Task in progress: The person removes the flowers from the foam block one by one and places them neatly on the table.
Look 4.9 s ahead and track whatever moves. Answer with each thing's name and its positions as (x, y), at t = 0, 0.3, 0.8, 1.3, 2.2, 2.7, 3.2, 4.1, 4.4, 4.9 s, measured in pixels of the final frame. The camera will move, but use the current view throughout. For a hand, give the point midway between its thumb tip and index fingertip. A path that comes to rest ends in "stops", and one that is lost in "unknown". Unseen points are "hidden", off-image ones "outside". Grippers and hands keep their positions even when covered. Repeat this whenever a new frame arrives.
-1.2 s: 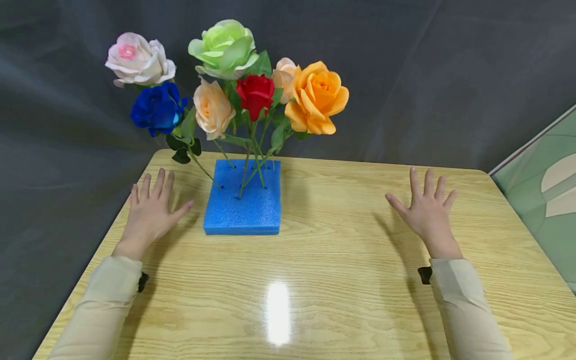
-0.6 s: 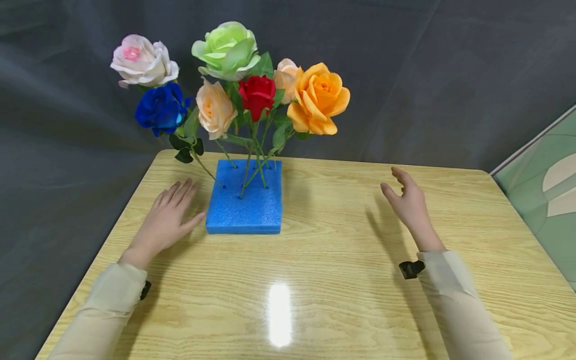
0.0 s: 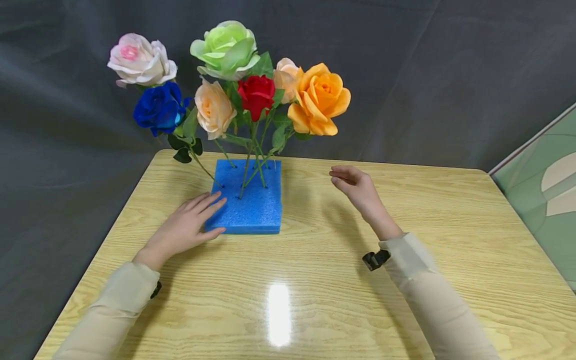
red rose: (256, 95) (256, 95) (256, 95) (256, 95) (262, 110) (288, 111) (321, 113) (418, 103) (443, 101) (478, 109)
right hand: (339, 174) (312, 177) (280, 179) (261, 180) (251, 172) (258, 172) (269, 172) (319, 161) (344, 157) (380, 155)

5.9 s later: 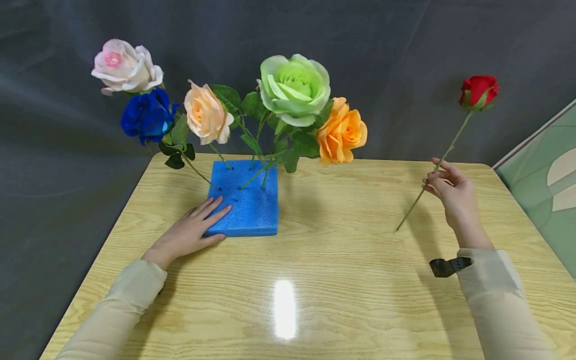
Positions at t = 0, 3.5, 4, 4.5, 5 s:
red rose: (479, 93) (500, 180) stops
right hand: (436, 167) (464, 186) (394, 173) (332, 177) (294, 177)

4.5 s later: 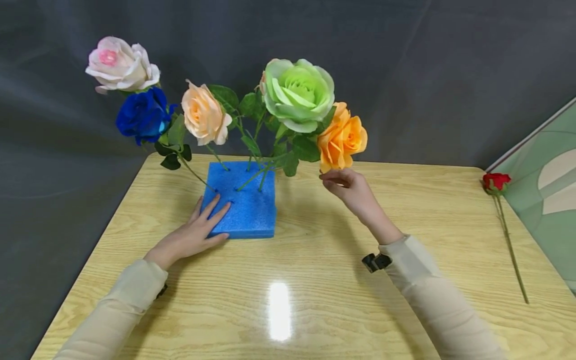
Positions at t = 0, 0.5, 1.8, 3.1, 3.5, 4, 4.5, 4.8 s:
light green rose: (298, 94) (298, 94) (301, 118) (352, 144) (356, 147) (370, 141) (378, 141) (381, 145)
right hand: (330, 179) (292, 179) (269, 183) (278, 181) (280, 182) (284, 180) (286, 180) (288, 177)

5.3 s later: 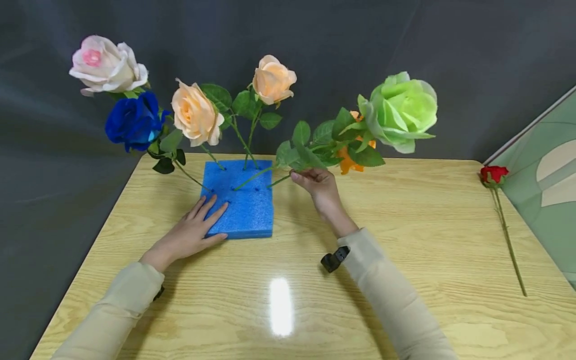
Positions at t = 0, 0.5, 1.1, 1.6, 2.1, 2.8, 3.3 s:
light green rose: (400, 112) (476, 156) (495, 167) (489, 112) (466, 94) (454, 106) (467, 123)
right hand: (300, 173) (330, 171) (359, 171) (378, 175) (409, 191) (450, 197) (473, 204)

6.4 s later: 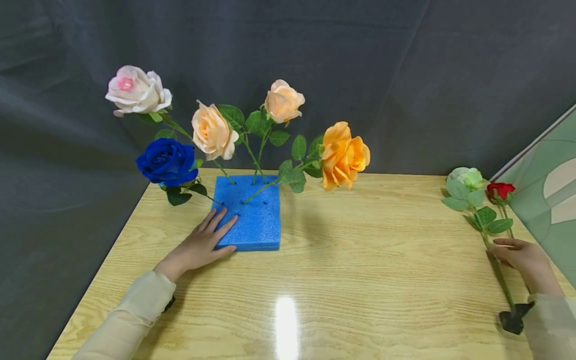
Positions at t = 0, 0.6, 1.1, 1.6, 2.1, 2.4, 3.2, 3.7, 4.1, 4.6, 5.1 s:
orange rose: (345, 156) (345, 156) (345, 156) (345, 156) (345, 156) (345, 156) (340, 157) (346, 167) (351, 162) (352, 160) (387, 148)

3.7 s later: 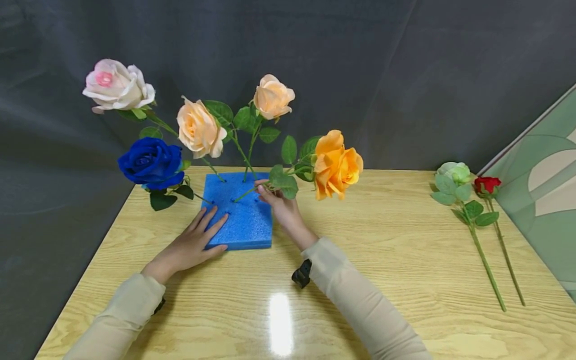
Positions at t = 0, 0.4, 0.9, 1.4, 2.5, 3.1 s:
orange rose: (337, 164) (342, 159) (343, 157) (378, 144) (416, 110) (397, 106)
right hand: (264, 185) (265, 184) (267, 182) (283, 170) (342, 175) (368, 186)

